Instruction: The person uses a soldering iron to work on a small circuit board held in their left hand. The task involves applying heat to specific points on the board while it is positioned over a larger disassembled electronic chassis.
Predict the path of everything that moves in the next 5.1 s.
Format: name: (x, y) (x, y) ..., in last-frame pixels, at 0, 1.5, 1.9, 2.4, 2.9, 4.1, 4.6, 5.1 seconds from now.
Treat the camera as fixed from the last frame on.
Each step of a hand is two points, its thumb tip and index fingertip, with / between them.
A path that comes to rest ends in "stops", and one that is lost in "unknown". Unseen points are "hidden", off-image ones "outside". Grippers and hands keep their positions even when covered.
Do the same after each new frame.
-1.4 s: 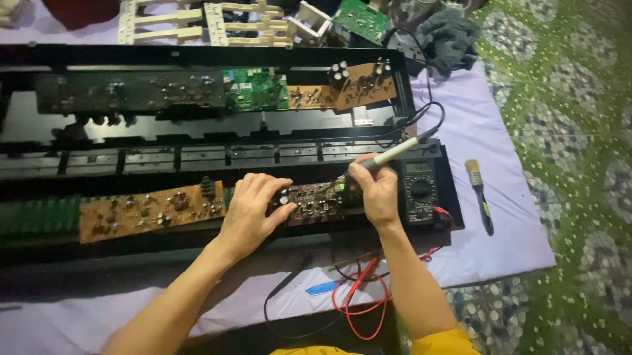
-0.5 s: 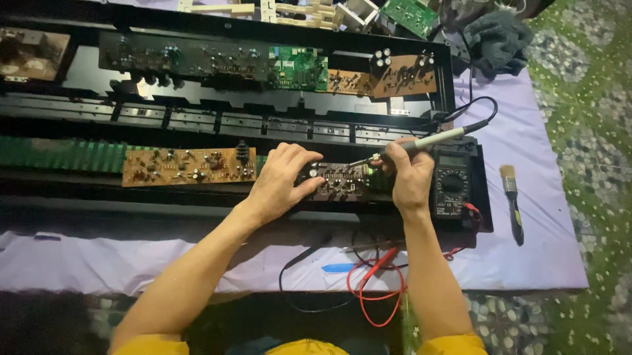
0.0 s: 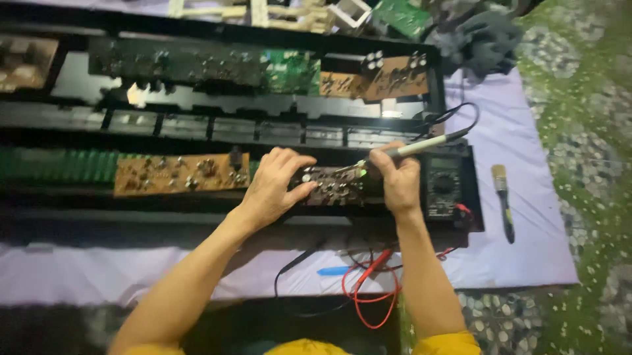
soldering iron with white and grey handle: (403, 151) (413, 160) (414, 161) (413, 160) (414, 160) (405, 161) (414, 159) (415, 159)
right hand: (371, 154)/(373, 157) (392, 153)/(389, 158) (394, 154)/(392, 158) (392, 155)/(390, 160) (395, 154)/(392, 160) (386, 156)/(383, 161) (393, 153)/(391, 159) (394, 152)/(392, 159)

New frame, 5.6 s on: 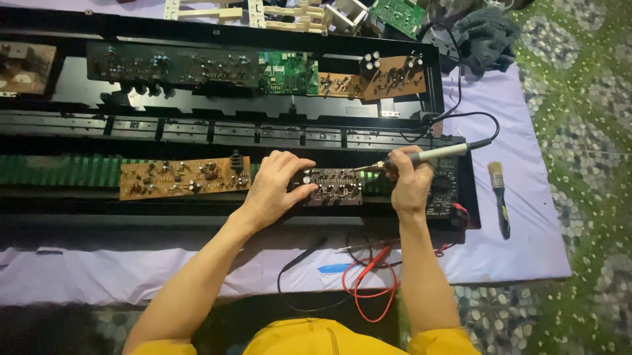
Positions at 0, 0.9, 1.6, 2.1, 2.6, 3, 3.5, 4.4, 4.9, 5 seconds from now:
right hand: (394, 149)/(393, 156) (392, 152)/(389, 158) (382, 157)/(381, 159) (395, 152)/(392, 158) stops

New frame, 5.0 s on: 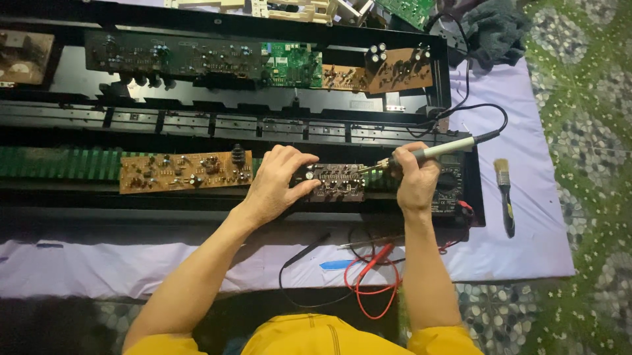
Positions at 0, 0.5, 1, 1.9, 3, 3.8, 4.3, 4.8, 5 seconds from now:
soldering iron with white and grey handle: (423, 154) (418, 154) (415, 155) (413, 154) (409, 155) stops
right hand: (399, 147)/(397, 154) (395, 148)/(394, 155) (392, 150)/(391, 156) (389, 151)/(388, 158) (386, 149)/(384, 157) (381, 153)/(380, 159) (383, 152)/(382, 157) (387, 150)/(385, 155) (381, 152)/(381, 156)

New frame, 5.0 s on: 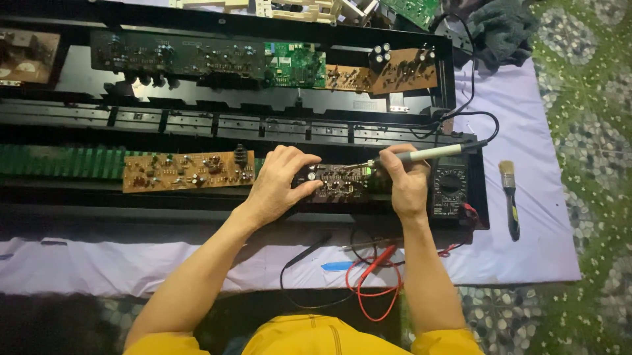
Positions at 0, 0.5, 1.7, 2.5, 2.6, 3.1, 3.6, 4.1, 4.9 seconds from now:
soldering iron with white and grey handle: (408, 156) (411, 155) (414, 155) (426, 155) (426, 155) (424, 154) (422, 153) (415, 151) (414, 148)
right hand: (384, 153)/(383, 157) (388, 150)/(387, 154) (390, 150)/(389, 154) (404, 147)/(401, 154) (403, 147)/(401, 153) (401, 146)/(399, 153) (400, 145)/(398, 152) (391, 145)/(390, 153) (389, 143)/(386, 154)

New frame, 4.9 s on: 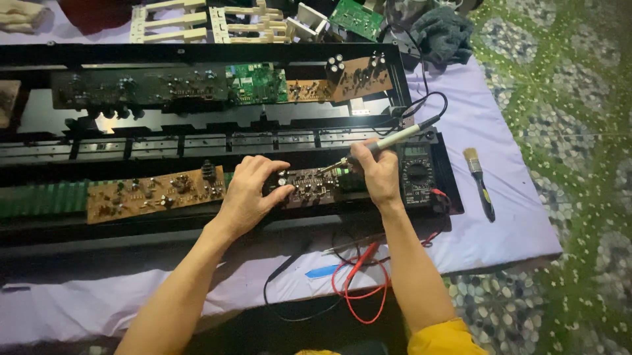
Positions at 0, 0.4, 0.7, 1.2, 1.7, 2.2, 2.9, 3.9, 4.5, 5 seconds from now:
soldering iron with white and grey handle: (377, 146) (376, 147) (377, 152) (377, 152) (371, 153) (381, 151) (384, 154) (385, 150) (387, 151) (394, 150)
right hand: (353, 144)/(353, 156) (350, 147)/(350, 155) (351, 148)/(350, 156) (354, 151)/(352, 158) (345, 162)/(347, 161) (359, 151)/(359, 156) (363, 153)/(365, 161) (362, 147)/(363, 157) (362, 147)/(363, 157) (373, 145)/(371, 155)

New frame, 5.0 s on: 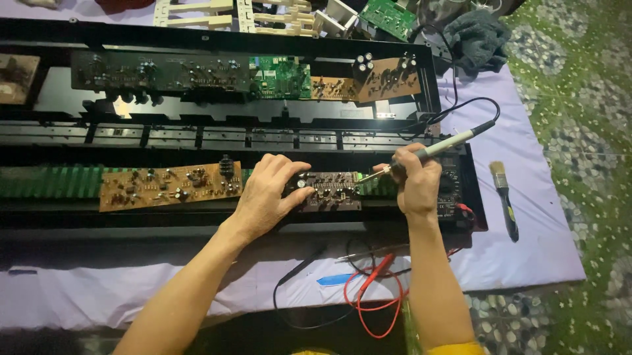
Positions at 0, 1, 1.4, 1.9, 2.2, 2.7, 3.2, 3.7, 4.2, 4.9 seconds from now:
soldering iron with white and grey handle: (423, 154) (423, 153) (422, 153) (417, 155) (413, 155) (413, 156) (412, 157) (406, 157) (404, 156) (401, 159)
right hand: (400, 146)/(397, 157) (400, 148)/(399, 161) (400, 148)/(398, 160) (395, 151)/(394, 161) (390, 153)/(390, 163) (389, 151)/(389, 161) (388, 152)/(388, 162) (381, 154)/(380, 161) (378, 154)/(379, 160) (377, 158)/(375, 164)

